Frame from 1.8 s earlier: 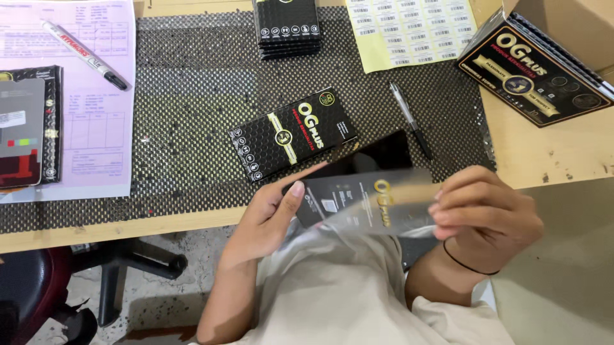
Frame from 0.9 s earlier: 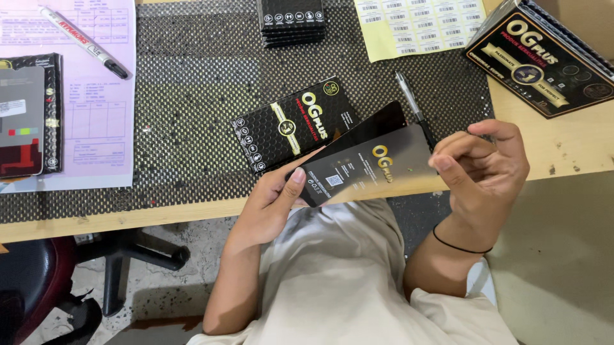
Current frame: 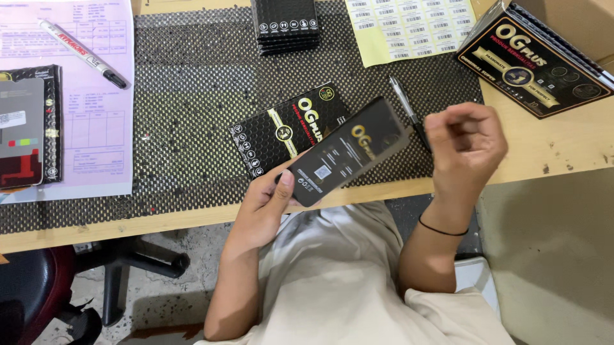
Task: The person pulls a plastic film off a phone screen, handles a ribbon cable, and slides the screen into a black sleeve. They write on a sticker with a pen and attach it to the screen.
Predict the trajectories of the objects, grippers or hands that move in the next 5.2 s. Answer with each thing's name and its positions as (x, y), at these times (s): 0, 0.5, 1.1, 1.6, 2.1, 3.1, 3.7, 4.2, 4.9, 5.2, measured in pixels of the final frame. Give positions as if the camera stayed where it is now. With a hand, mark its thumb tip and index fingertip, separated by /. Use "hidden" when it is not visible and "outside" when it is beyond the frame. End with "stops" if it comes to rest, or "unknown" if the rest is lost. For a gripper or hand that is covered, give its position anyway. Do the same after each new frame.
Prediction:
phone screen with ribbon cable: (341, 150) (336, 143) (335, 144) (339, 144) (335, 150) (341, 161) (342, 157) (341, 168) (359, 213) (372, 204)
clear printed plastic film: (347, 151) (338, 142) (337, 143) (340, 144) (337, 150) (344, 162) (344, 158) (342, 168) (361, 213) hidden
left hand: (290, 175)/(313, 154) (285, 165)/(311, 144) (285, 168)/(308, 151) (284, 169)/(306, 153) (286, 173)/(309, 156) (288, 176)/(315, 158) (300, 185)/(315, 155) (301, 192)/(319, 171) (312, 199)/(330, 188) (320, 206)/(358, 206)
right hand: (433, 115)/(450, 115) (314, 205)/(300, 198) (325, 181)/(310, 171) (327, 180)/(315, 170) (346, 169)/(334, 157) (416, 148)/(415, 121) (368, 163)/(366, 171) (395, 151)/(390, 161) (409, 190)/(390, 135) (432, 183)/(390, 201)

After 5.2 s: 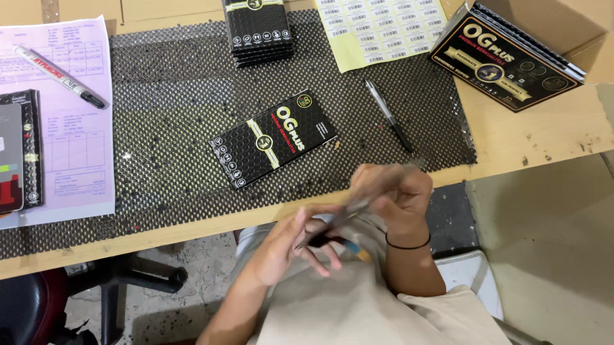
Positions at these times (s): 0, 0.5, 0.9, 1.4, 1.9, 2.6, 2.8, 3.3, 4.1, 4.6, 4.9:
phone screen with ribbon cable: (353, 206) (314, 168) (310, 159) (310, 147) (304, 148) (350, 108) (359, 92) (332, 108) (318, 120) (293, 160) (277, 147)
left hand: (302, 212)/(341, 209) (317, 229)/(332, 211) (329, 247)/(339, 240) (305, 242)/(324, 252) (322, 238)/(329, 233) (334, 242)/(338, 228) (337, 258)/(333, 230) (349, 283)/(349, 275) (343, 299)/(339, 263) (257, 180)/(277, 170) (262, 162)/(269, 157)
right hand: (407, 182)/(369, 202) (332, 198)/(332, 193) (336, 185)/(332, 183) (333, 175)/(326, 172) (325, 184)/(319, 170) (367, 131)/(358, 115) (382, 110)/(371, 93) (355, 123)/(344, 102) (338, 139)/(326, 123) (310, 183)/(311, 178) (319, 172)/(315, 130)

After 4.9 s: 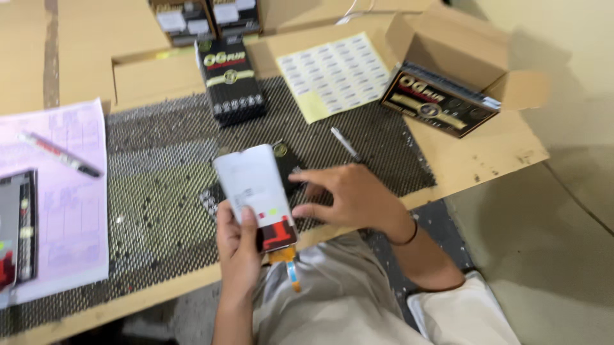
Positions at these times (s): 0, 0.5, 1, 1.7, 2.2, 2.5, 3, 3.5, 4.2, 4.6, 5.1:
phone screen with ribbon cable: (257, 197) (247, 204) (245, 206) (247, 209) (247, 206) (252, 206) (257, 207) (283, 220) (258, 220) (261, 225) (263, 228)
black and clear pen: (348, 149) (348, 149) (348, 149) (348, 149) (348, 149) (348, 149) (348, 149) (348, 149) (370, 216) (326, 219) (327, 223)
white barcode sticker: hidden hidden hidden (304, 87) (296, 128) (251, 205) (251, 193) (283, 208) (246, 208) (254, 213) (256, 215)
left hand: (245, 212)/(251, 208) (236, 213)/(240, 207) (236, 218)/(238, 210) (238, 221)/(240, 211) (253, 219)/(244, 213) (269, 217)/(250, 208) (274, 221)/(255, 212) (286, 236)/(269, 227) (267, 224)/(244, 207) (274, 223)/(252, 213) (275, 228)/(254, 219)
right hand: (295, 214)/(289, 178) (292, 92)/(312, 81) (298, 91)/(307, 85) (302, 87)/(309, 86) (303, 128)/(312, 126) (260, 204)/(268, 196) (259, 186)/(278, 155) (312, 188)/(318, 173) (312, 211)/(332, 209) (265, 204)/(289, 216) (273, 199)/(293, 218)

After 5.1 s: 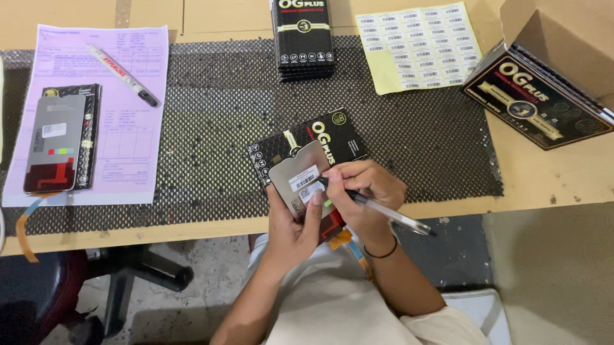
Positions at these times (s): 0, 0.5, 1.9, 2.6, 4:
phone screen with ribbon cable: (308, 194) (307, 193) (307, 193) (308, 194) (403, 162)
black and clear pen: (377, 206) (374, 204) (376, 210) (422, 147) (397, 132)
white barcode sticker: (304, 178) (303, 177) (304, 179) (304, 177) (435, 149)
left hand: (320, 196)/(301, 182) (317, 195)/(301, 181) (318, 196)/(302, 180) (316, 196)/(302, 182) (329, 192)/(339, 162)
right hand: (328, 167)/(344, 192) (327, 165)/(343, 192) (330, 167)/(343, 195) (401, 151)/(420, 145) (442, 161)/(464, 137)

